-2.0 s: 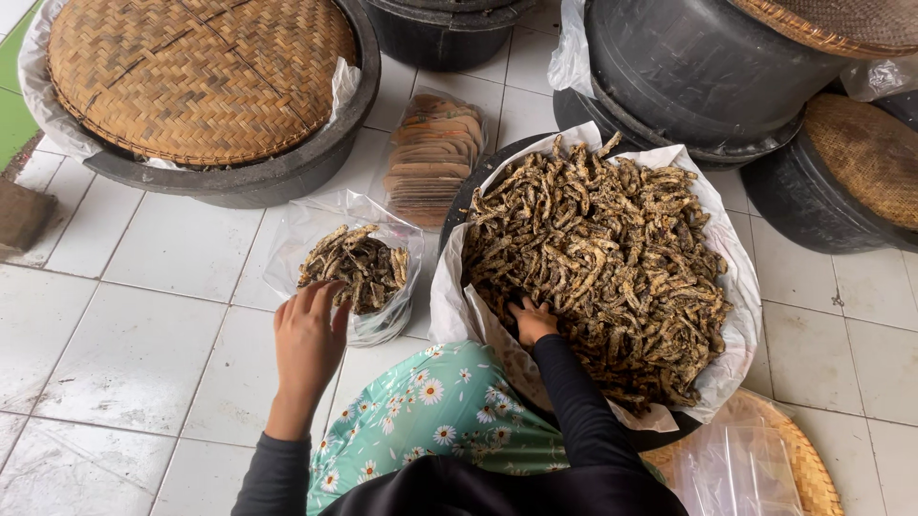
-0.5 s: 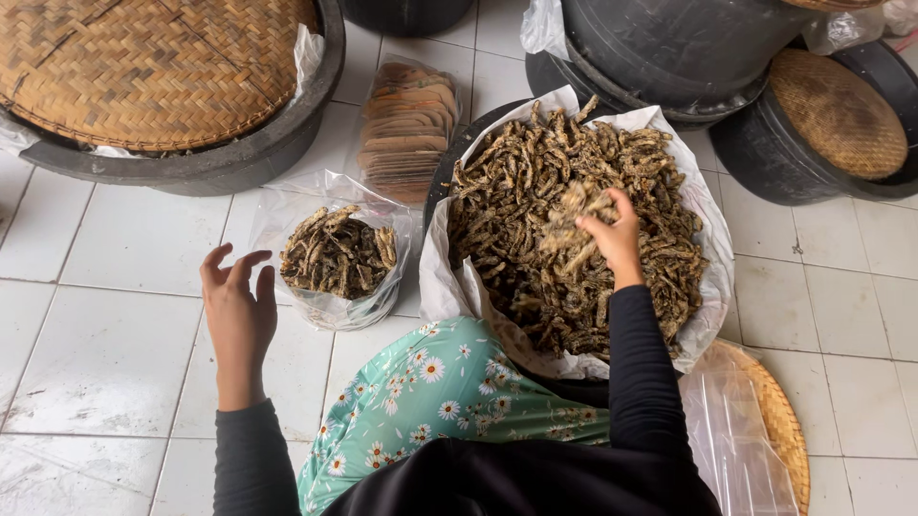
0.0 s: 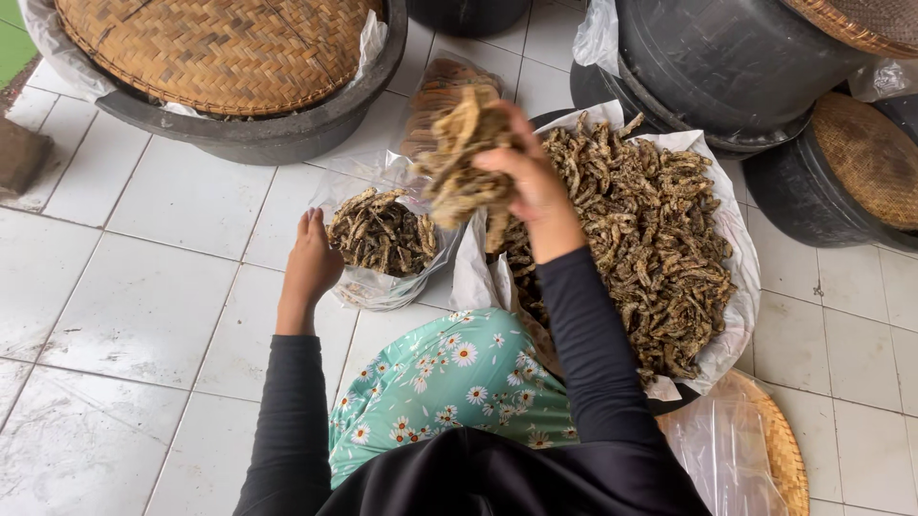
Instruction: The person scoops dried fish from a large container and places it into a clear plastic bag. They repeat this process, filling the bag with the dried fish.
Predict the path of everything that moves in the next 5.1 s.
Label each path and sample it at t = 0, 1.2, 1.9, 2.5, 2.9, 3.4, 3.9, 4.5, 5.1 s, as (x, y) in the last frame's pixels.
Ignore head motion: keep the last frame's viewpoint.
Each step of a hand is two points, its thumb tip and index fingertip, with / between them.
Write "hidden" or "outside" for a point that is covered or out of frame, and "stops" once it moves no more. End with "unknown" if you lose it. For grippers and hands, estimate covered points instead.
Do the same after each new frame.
handful of dried fish: hidden hidden hidden hidden (674, 314) (472, 161) (395, 230) hidden hidden
left hand: (326, 253)/(316, 209) (510, 337)/(514, 304) (488, 315)/(494, 285) (449, 291)/(449, 263) (361, 244)/(351, 222) (367, 259)/(329, 216) (360, 268)/(337, 224) (358, 274)/(336, 228) (369, 271)/(331, 233)
right hand: (488, 165)/(486, 120) (597, 320)/(638, 303) (589, 325)/(630, 308) (600, 321)/(625, 294) (671, 298)/(701, 285) (455, 166)/(482, 126) (390, 253)/(387, 201) (369, 267)/(361, 246) (656, 271)/(709, 271)

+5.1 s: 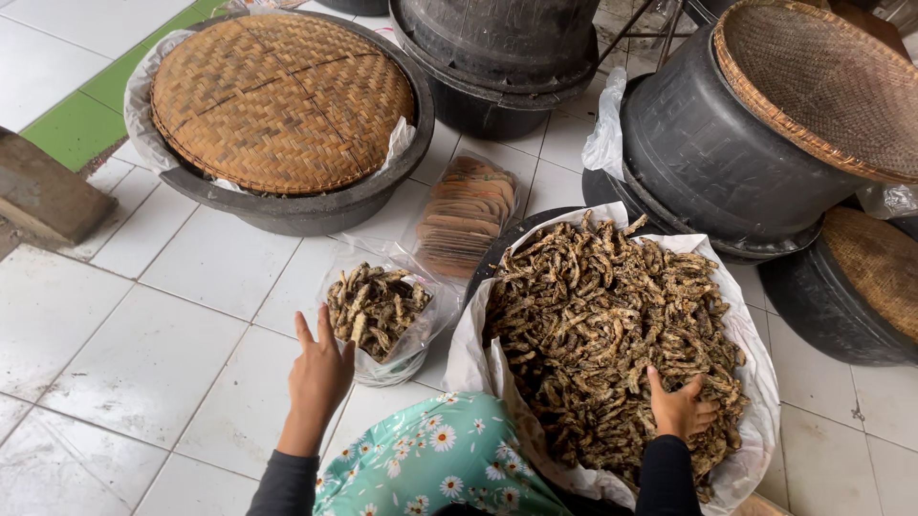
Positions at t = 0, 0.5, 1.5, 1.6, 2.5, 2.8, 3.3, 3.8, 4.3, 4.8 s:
clear plastic bag of dried fish: (380, 310) (380, 310) (380, 310) (380, 310) (380, 310) (380, 310) (380, 310) (380, 310) (337, 319) (345, 320)
handful of dried fish: hidden hidden hidden hidden (657, 346) (414, 308) (360, 311) hidden hidden hidden
left hand: (351, 344)/(318, 304) (337, 329)/(306, 292) (333, 333)/(309, 299) (335, 332)/(312, 300) (338, 337)/(317, 293) (329, 339)/(308, 292) (322, 345)/(291, 290) (314, 316)/(268, 291) (261, 300)/(266, 322) (270, 298)/(273, 324)
right hand: (652, 365)/(709, 370) (637, 387)/(687, 370) (646, 398)/(694, 385) (645, 399)/(688, 383) (683, 334)/(680, 309) (448, 298)/(416, 282) (334, 315)/(348, 294) (407, 296)/(421, 295) (397, 287)/(406, 313) (431, 277)/(436, 304)

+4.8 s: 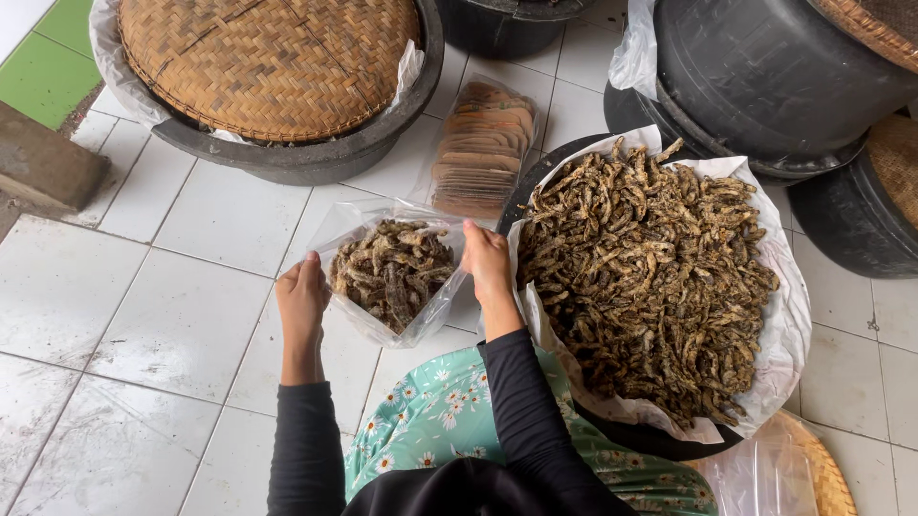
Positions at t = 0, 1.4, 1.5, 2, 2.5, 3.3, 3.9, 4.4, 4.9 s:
handful of dried fish: hidden hidden hidden hidden hidden (632, 288) (486, 226) (367, 242) hidden
left hand: (311, 251)/(318, 278) (333, 262)/(314, 253) (334, 258)/(321, 251) (350, 249)/(336, 240) (368, 242)/(362, 237) (378, 206)/(371, 191) (345, 241)/(304, 213) (322, 241)/(321, 227) (352, 257)/(314, 226)
right hand: (472, 221)/(479, 249) (605, 301)/(662, 296) (591, 286)/(653, 280) (564, 286)/(610, 267) (563, 284)/(614, 268) (601, 316)/(620, 291) (485, 252)/(471, 218) (349, 280)/(342, 235) (545, 245)/(544, 223)

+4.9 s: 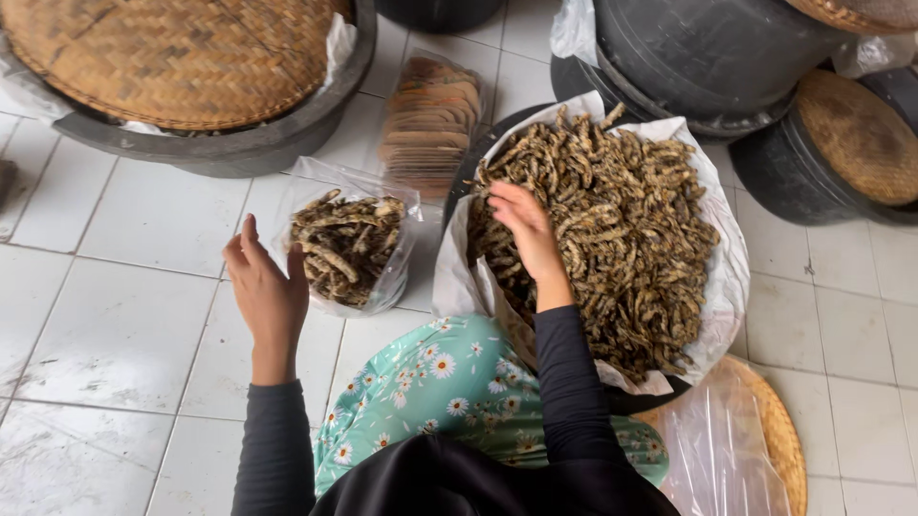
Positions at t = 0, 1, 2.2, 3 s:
left hand: (299, 245)/(250, 218) (487, 298)/(510, 260) (467, 314)/(491, 324) (462, 316)/(483, 322)
right hand: (502, 207)/(498, 184) (547, 348)/(539, 307) (509, 332)/(484, 315) (490, 289)/(474, 274)

